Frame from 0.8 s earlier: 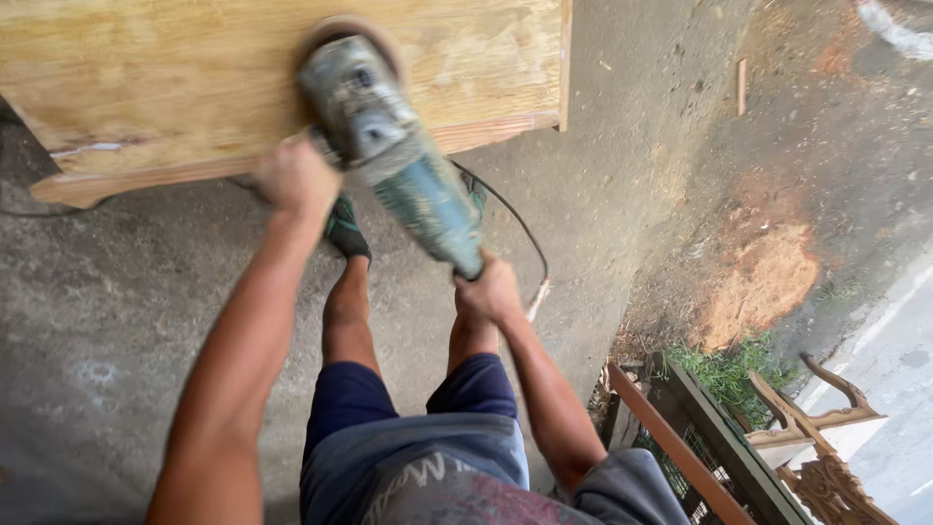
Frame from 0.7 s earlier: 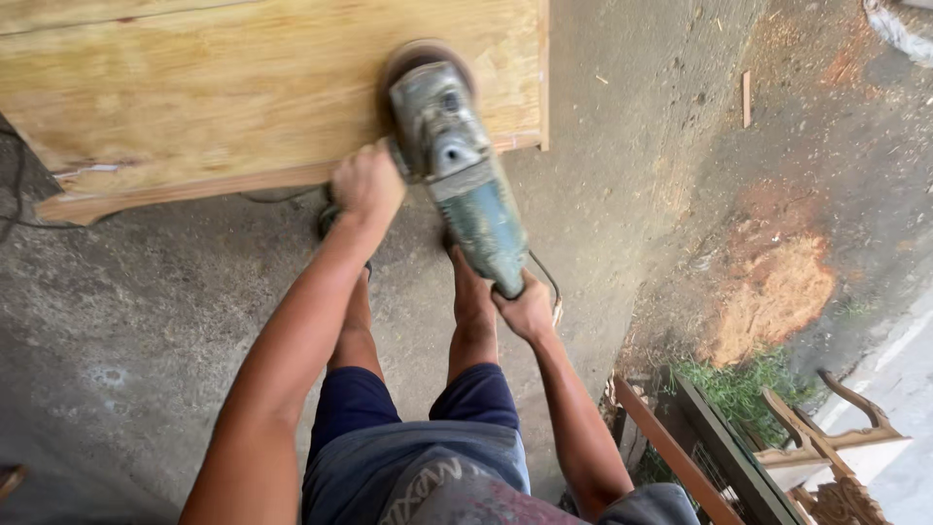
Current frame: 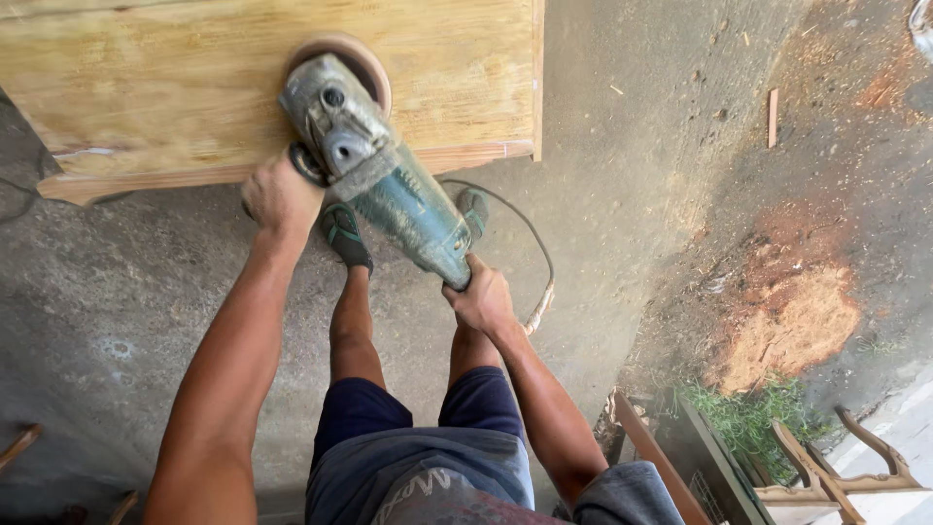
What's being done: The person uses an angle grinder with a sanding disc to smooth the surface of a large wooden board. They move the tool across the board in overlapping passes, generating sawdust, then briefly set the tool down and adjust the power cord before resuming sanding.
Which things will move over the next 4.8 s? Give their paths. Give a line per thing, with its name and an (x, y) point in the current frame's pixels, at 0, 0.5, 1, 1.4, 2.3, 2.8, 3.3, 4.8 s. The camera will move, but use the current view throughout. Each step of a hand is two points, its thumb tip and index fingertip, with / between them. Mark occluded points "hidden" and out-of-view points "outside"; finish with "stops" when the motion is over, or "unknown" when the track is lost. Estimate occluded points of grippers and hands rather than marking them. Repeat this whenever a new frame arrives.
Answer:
teal angle grinder with sanding disc: (376, 165) (529, 159) (484, 164) (394, 173) (201, 194) (244, 189) (370, 172) (180, 187)
left hand: (324, 164)/(306, 161) (452, 127)/(451, 124) (419, 149)/(414, 155) (331, 180)/(317, 162) (161, 210)/(153, 210) (192, 205)/(189, 203) (305, 177)/(303, 174) (142, 205)/(140, 207)
right hand: (451, 282)/(467, 254) (520, 284)/(529, 281) (501, 289)/(515, 279) (421, 296)/(438, 289) (274, 300)/(296, 275) (301, 300)/(318, 280) (413, 297)/(437, 279) (248, 284)/(271, 268)

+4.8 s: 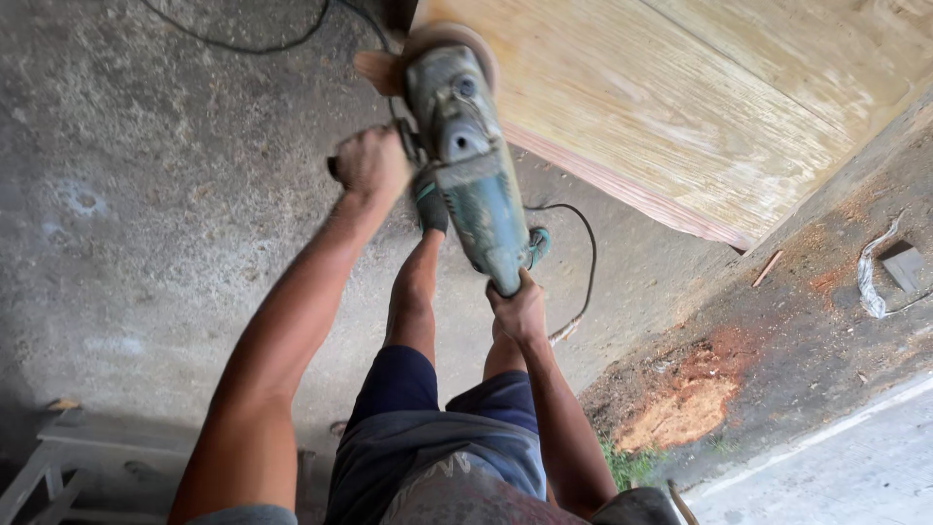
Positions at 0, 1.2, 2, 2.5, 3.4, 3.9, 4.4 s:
teal angle grinder with sanding disc: (468, 160) (520, 208) (470, 134) (526, 192) (614, 254) (646, 244) (705, 250)
left hand: (402, 146)/(395, 146) (450, 186)/(446, 184) (387, 128)/(378, 121) (473, 168)/(457, 170) (581, 231)/(575, 226) (616, 214)/(611, 206) (677, 206)/(671, 200)
right hand: (489, 281)/(507, 275) (522, 324)/(539, 313) (481, 268)/(500, 255) (542, 318)/(558, 302) (605, 359)/(612, 342) (632, 348)/(640, 335) (661, 337)/(662, 333)

